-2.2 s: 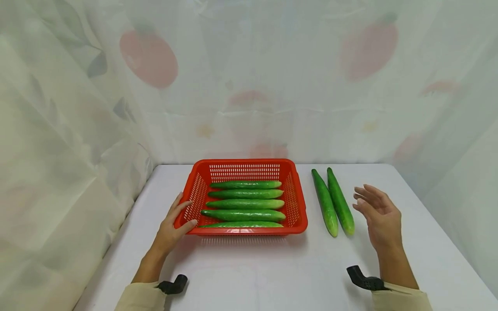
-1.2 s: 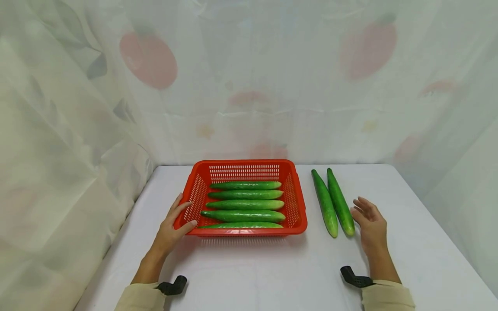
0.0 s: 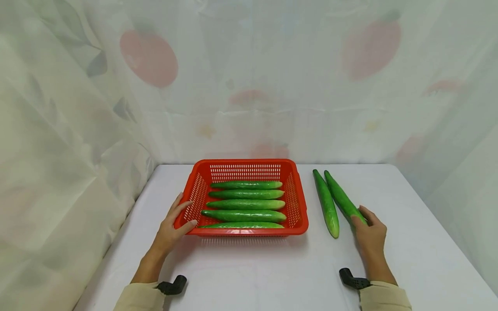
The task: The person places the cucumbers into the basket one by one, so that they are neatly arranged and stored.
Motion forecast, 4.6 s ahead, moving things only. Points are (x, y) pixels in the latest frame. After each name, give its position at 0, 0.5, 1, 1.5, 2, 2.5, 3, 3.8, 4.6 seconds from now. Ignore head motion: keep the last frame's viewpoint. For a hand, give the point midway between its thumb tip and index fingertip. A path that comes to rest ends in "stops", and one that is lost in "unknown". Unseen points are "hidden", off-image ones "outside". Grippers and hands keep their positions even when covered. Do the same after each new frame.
green cucumber: (345, 201) (350, 201) (355, 196) (356, 189) (355, 185) (344, 180) (325, 183) (288, 183) hidden
right hand: (354, 210) (361, 211) (367, 206) (372, 198) (374, 194) (366, 190) (347, 187) (308, 183) unknown

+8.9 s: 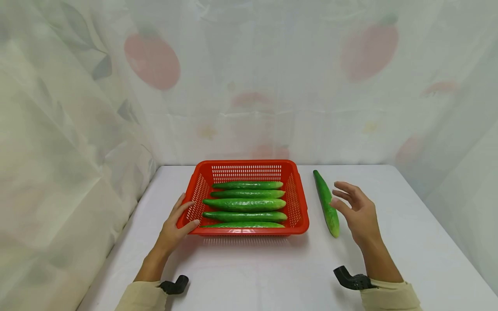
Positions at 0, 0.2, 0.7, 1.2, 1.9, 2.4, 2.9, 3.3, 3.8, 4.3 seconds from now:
green cucumber: (327, 203) (327, 203) (327, 203) (327, 203) (327, 203) (328, 204) (332, 202) (336, 200) (343, 196) (348, 184)
right hand: (329, 192) (333, 194) (334, 199) (330, 207) (325, 214) (327, 216) (338, 212) (348, 209) (361, 201) (372, 190)

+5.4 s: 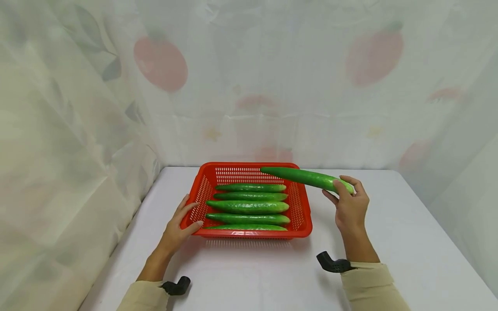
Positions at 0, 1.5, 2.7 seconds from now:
green cucumber: (308, 178) (265, 188) hidden
right hand: (333, 178) (285, 181) unknown

